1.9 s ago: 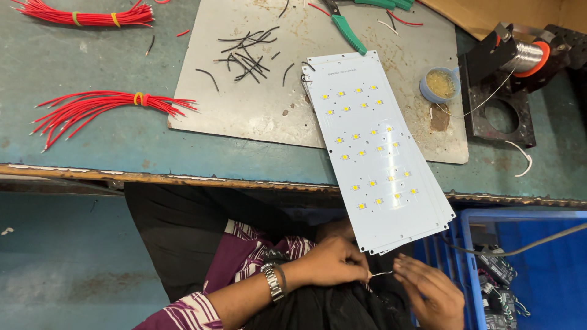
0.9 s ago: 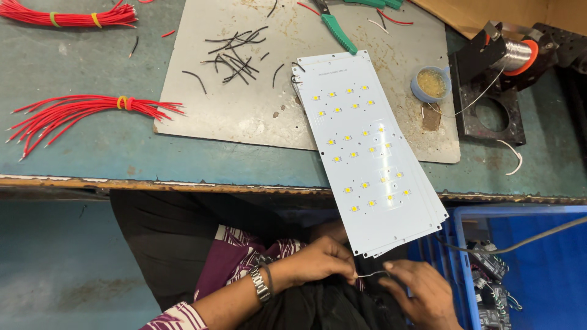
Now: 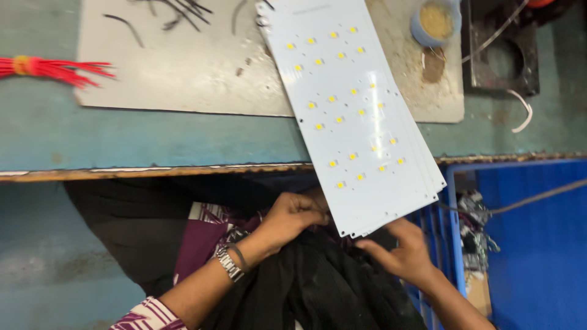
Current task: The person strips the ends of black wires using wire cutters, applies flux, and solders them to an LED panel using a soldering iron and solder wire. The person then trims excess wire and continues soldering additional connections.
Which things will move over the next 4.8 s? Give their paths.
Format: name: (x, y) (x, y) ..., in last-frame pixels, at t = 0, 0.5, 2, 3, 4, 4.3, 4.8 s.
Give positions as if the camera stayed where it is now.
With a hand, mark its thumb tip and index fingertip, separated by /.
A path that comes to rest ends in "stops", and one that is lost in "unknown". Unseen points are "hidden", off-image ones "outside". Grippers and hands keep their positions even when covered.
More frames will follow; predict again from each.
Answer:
thin silver solder wire piece: (356, 237) (361, 239) (368, 240) hidden hidden hidden hidden
left hand: (326, 216)/(328, 220) (340, 237)/(338, 228) (359, 246)/(356, 240) (360, 231)/(359, 223) (356, 227)/(352, 221) stops
right hand: (364, 245)/(368, 225) (366, 259)/(362, 256) (372, 239)/(369, 240) (368, 235)/(371, 228) (367, 236)/(370, 227) (362, 231)/(362, 232) (363, 231)/(362, 226)

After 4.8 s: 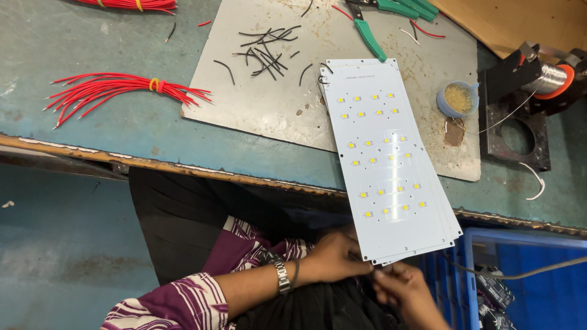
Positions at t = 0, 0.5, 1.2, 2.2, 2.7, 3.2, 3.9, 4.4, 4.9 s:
thin silver solder wire piece: hidden hidden hidden (276, 226) (262, 227) (236, 226) (313, 240) (364, 267) (370, 269)
left hand: (369, 269)/(370, 259) (369, 267)/(366, 259) (367, 267)/(368, 255) (254, 208)/(260, 207) (219, 227)/(219, 227) (155, 232)/(165, 230) (289, 243)/(291, 241) (345, 255)/(349, 249) (352, 260)/(354, 256)
right hand: (375, 277)/(375, 272) (379, 276)/(381, 273) (379, 272)/(381, 268) (297, 228)/(288, 223) (302, 226)/(293, 225) (310, 220)/(303, 214) (374, 254)/(354, 263) (389, 288)/(381, 264) (444, 285)/(388, 265)

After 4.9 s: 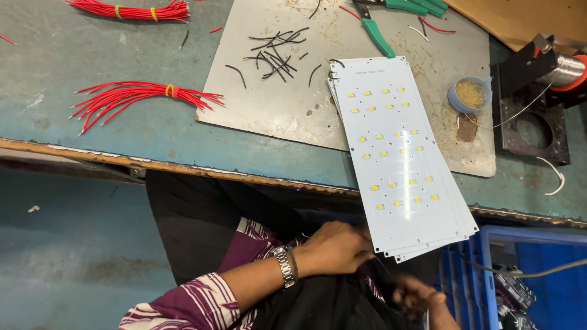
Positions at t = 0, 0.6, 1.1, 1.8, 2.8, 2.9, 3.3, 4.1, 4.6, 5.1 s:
thin silver solder wire piece: (385, 268) (420, 272) (442, 273) (401, 269) (448, 262) (421, 259) (395, 264) (448, 251) (454, 251) (454, 284)
left hand: (367, 258)/(368, 254) (371, 247)/(377, 245) (374, 265)/(373, 262) (375, 277)/(378, 275) (359, 255)/(359, 255) (365, 270)/(367, 268) (344, 238)/(343, 237) (360, 262)/(358, 259) (356, 255)/(353, 254) (356, 253)/(356, 251)
right hand: (462, 284)/(403, 264) (520, 300)/(442, 250) (438, 280)/(447, 238) (447, 279)/(459, 245) (548, 294)/(485, 253) (515, 286)/(472, 246) (467, 287)/(436, 252) (579, 301)/(493, 252) (568, 307)/(492, 246) (561, 306)/(485, 257)

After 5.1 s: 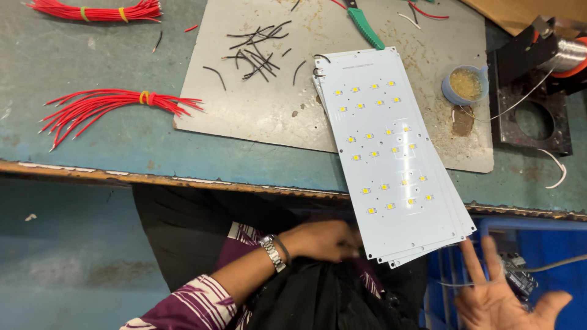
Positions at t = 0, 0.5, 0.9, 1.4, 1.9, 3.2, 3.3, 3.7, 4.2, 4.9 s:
thin silver solder wire piece: (454, 284) (449, 267) (473, 276) (476, 270) (443, 270) (416, 261) (399, 261) (399, 265) (427, 262) (408, 291)
left hand: (353, 256)/(352, 253) (341, 235)/(343, 232) (353, 248)/(359, 246) (352, 245)/(345, 246) (328, 247)/(338, 233) (346, 265)/(358, 253) (344, 266)/(358, 253) (366, 270)/(383, 259) (371, 263)/(379, 251) (375, 249)/(382, 237)
right hand: (565, 303)/(486, 254) (531, 292)/(465, 248) (548, 289)/(469, 246) (533, 289)/(455, 261) outside/(479, 284) outside/(456, 262) (437, 320)/(440, 263) (523, 328)/(424, 270) (514, 308)/(458, 262) (493, 303)/(426, 269)

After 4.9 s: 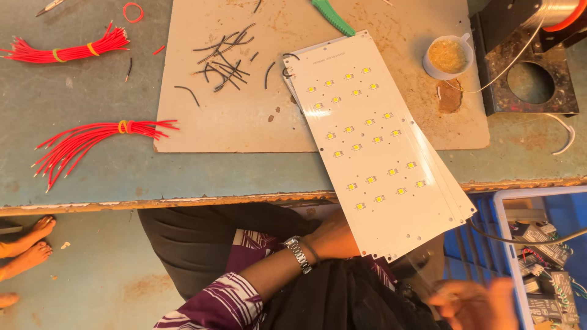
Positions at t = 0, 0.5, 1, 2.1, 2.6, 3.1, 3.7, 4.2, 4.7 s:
thin silver solder wire piece: (422, 278) (436, 250) hidden (436, 257) (437, 251) (438, 245) (427, 251) (418, 256) (409, 277)
left hand: (381, 239)/(387, 226) (390, 252)/(395, 236) (364, 247)/(371, 235) (398, 264)/(401, 246) (390, 236)/(396, 219) (399, 261)/(406, 238) (379, 243)/(385, 234) (372, 269)/(373, 266) (395, 276)/(401, 263)
right hand: (516, 280)/(442, 251) (552, 280)/(449, 265) (524, 306)/(473, 273) (471, 266)/(437, 256) (503, 272)/(429, 280) (552, 275)/(468, 249) (434, 276)/(445, 237) (428, 282)/(455, 240) (416, 285)/(424, 295)

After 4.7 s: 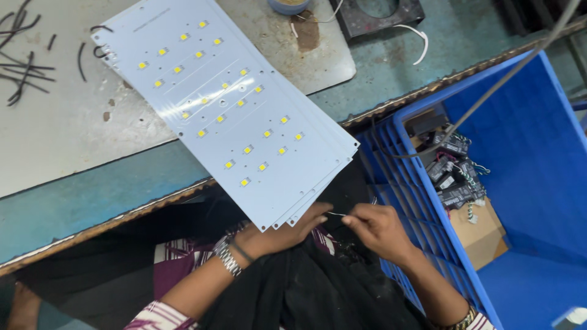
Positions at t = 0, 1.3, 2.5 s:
thin silver solder wire piece: (338, 215) (353, 204) (337, 205)
left hand: (322, 220)/(326, 206) (310, 197)/(312, 181) (314, 209)/(313, 194)
right hand: (347, 219)/(357, 224) (369, 191)/(344, 188) (356, 195)/(348, 212)

